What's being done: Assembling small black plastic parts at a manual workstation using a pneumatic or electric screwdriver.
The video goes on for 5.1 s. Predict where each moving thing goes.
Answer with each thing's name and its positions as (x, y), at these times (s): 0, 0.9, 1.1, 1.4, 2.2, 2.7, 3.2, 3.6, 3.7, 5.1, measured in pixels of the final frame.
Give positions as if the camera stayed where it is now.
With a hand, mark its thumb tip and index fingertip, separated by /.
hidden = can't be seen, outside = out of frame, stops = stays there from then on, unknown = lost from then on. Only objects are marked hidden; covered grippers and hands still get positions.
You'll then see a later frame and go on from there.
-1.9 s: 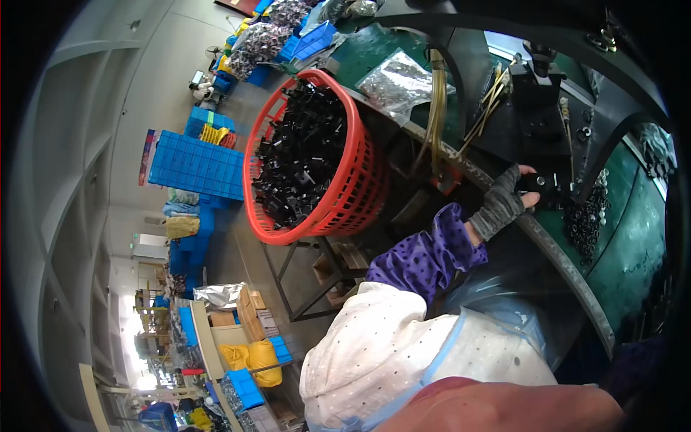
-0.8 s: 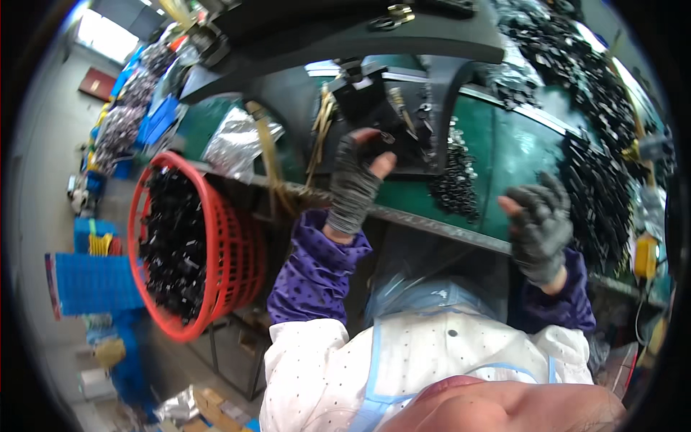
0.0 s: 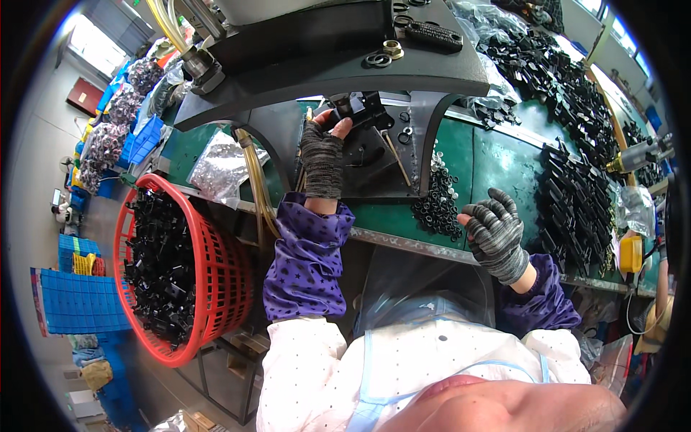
black latch assembly: (357, 109) (500, 125) hidden hidden hidden hidden hidden hidden hidden hidden
black latch assembly: hidden hidden hidden hidden hidden hidden (291, 222) (366, 209) (372, 199) (357, 118)
left hand: (347, 119)/(336, 114) (370, 210)/(368, 191) (367, 217)/(366, 201) (352, 217)/(350, 206) (163, 275)/(161, 279) (182, 257)/(169, 256) (277, 220)/(274, 214) (359, 216)/(351, 202) (366, 218)/(352, 195) (349, 133)/(334, 116)
right hand: (473, 228)/(464, 218) (474, 143)/(476, 125) (516, 145)/(514, 123) (492, 141)/(486, 121) (456, 154)/(454, 142) (471, 164)/(469, 150) (468, 175)/(465, 171) (458, 181)/(457, 177) (435, 182)/(435, 175) (438, 184)/(427, 152)

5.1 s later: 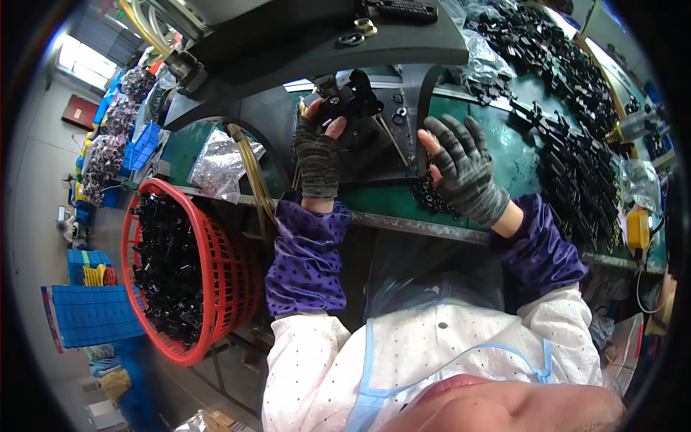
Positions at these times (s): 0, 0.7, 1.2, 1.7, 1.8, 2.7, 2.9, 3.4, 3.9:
black latch assembly: (349, 103) (347, 97) (382, 177) (537, 111) hidden hidden hidden hidden hidden
left hand: (342, 118)/(325, 102) (339, 111)/(328, 99) (374, 199)/(365, 171) (238, 228)/(235, 222) (247, 222)/(241, 218) (299, 234)/(294, 226) (287, 250)/(280, 241) (230, 256)/(222, 252) (201, 226)/(191, 215)
right hand: (436, 162)/(421, 130) (448, 163)/(433, 134) (403, 174)/(381, 161) (540, 145)/(534, 115) (520, 137)/(514, 107) (474, 134)/(466, 106) (471, 135)/(463, 109) (475, 151)/(464, 123) (477, 161)/(468, 132)

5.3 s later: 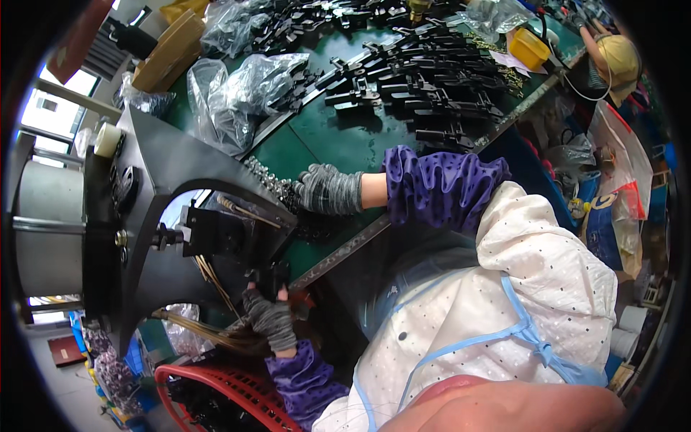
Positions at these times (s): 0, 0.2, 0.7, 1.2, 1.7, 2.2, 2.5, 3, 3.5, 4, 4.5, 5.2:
black latch assembly: (270, 278) (279, 270) (264, 288) (266, 269) (201, 257) (192, 229) (188, 224) (209, 238) (275, 213) (376, 114) (374, 116) (370, 120)
left hand: (286, 285)/(253, 280) (295, 281)/(266, 277) (289, 270)/(263, 262) (287, 262)/(267, 255) (224, 251)/(206, 245) (198, 238)/(188, 233) (197, 238)/(186, 234) (222, 250)/(205, 248) (288, 244)/(267, 231) (282, 283)/(273, 274) (209, 421)/(207, 420) (215, 401)/(217, 407)
right hand: (312, 196)/(310, 190) (316, 195)/(308, 191) (284, 257)/(268, 253) (275, 247)/(255, 239) (272, 231)/(231, 226) (302, 213)/(263, 201) (303, 213)/(265, 200) (297, 225)/(265, 221) (296, 202)/(278, 193) (338, 138)/(328, 130) (340, 170)/(330, 173) (331, 170)/(329, 169)

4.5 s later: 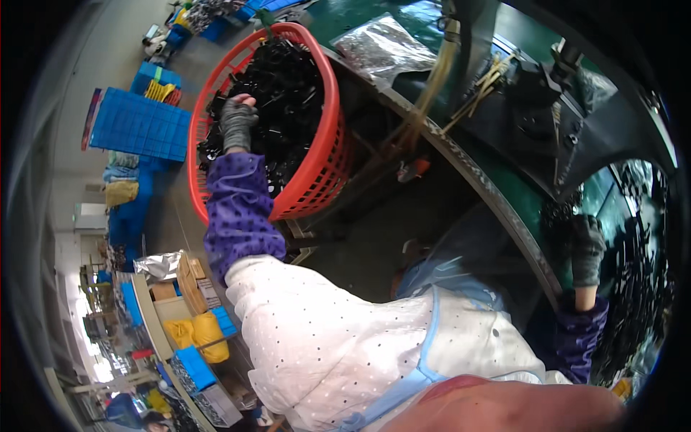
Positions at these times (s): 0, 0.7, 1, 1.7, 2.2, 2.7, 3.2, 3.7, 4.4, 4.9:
black latch assembly: hidden (284, 119) (376, 114) (533, 189) (541, 184) (558, 136) (555, 96) (555, 97) (589, 233) (606, 273)
left hand: (253, 98)/(252, 95) (282, 100)/(274, 103) (367, 110)/(364, 95) (521, 198)/(527, 167) (532, 196)/(536, 168) (544, 147)/(540, 116) (536, 94)/(524, 67) (536, 92)/(526, 70) (553, 207)/(559, 182) (505, 194)/(509, 180)
right hand: (578, 229)/(576, 219) (581, 223)/(583, 222) (576, 211)/(578, 202) (549, 203)/(552, 191) (551, 197)/(561, 177) (568, 192)/(587, 160) (570, 209)/(589, 180) (570, 210)/(587, 182) (575, 234)/(589, 217) (587, 222)/(593, 204)

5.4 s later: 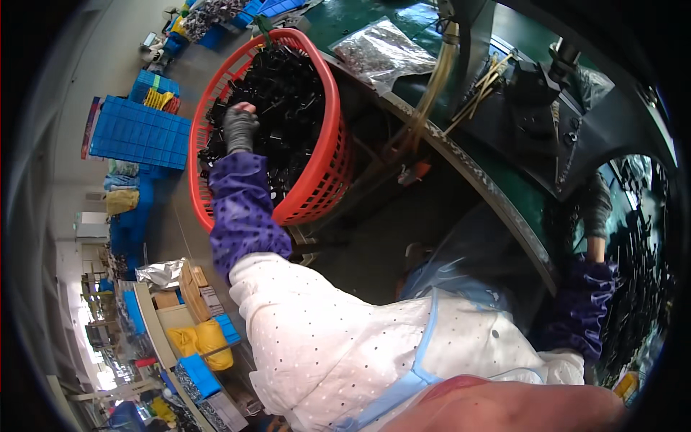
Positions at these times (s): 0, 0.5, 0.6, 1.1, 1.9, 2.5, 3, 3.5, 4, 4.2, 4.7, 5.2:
black latch assembly: hidden (260, 129) (257, 102) (499, 170) (501, 188) (511, 191) (519, 185) (550, 139) (548, 91) (549, 91) (549, 91) (570, 201)
left hand: (255, 106)/(251, 104) (264, 135)/(254, 137) (260, 111)/(253, 114) (483, 167)/(499, 159) (496, 204)/(502, 187) (511, 203)/(515, 175) (522, 201)/(519, 171) (551, 161)/(549, 129) (542, 97)/(526, 73) (544, 96)/(527, 72) (544, 96)/(530, 79) (546, 199)/(549, 178)
right hand: (586, 182)/(588, 170) (584, 225)/(587, 220) (585, 237)/(589, 232) (577, 223)/(580, 212) (568, 205)/(570, 205) (532, 204)/(539, 189) (525, 205)/(543, 181) (559, 190)/(570, 158) (581, 216)/(597, 187) (582, 215)/(597, 188) (580, 220)/(594, 194) (548, 205)/(563, 185)

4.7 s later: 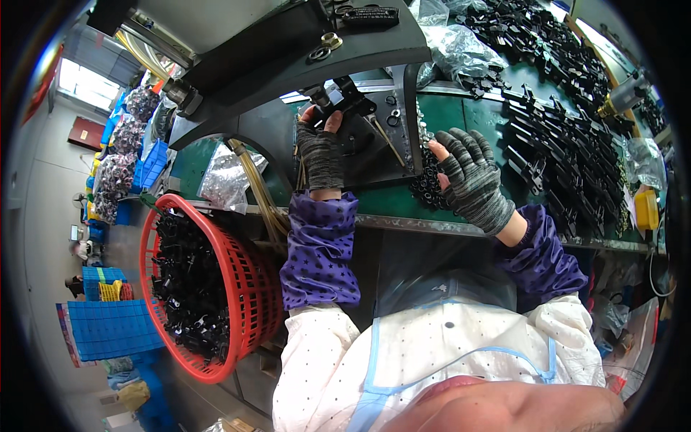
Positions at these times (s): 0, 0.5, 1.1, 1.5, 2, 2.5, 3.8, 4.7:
black latch assembly: (342, 102) (418, 171) (540, 187) hidden hidden hidden hidden hidden
left hand: (338, 112)/(323, 107) (399, 190)/(391, 169) (410, 206)/(408, 190) (316, 210)/(315, 196) (185, 293)/(182, 292) (238, 309)/(229, 299) (365, 197)/(373, 184) (387, 213)/(373, 188)
right hand: (446, 171)/(434, 142) (404, 193)/(394, 170) (515, 202)/(516, 164) (469, 181)/(463, 154) (456, 154)/(456, 147) (469, 149)/(458, 141) (462, 167)/(455, 158) (393, 216)/(391, 194)

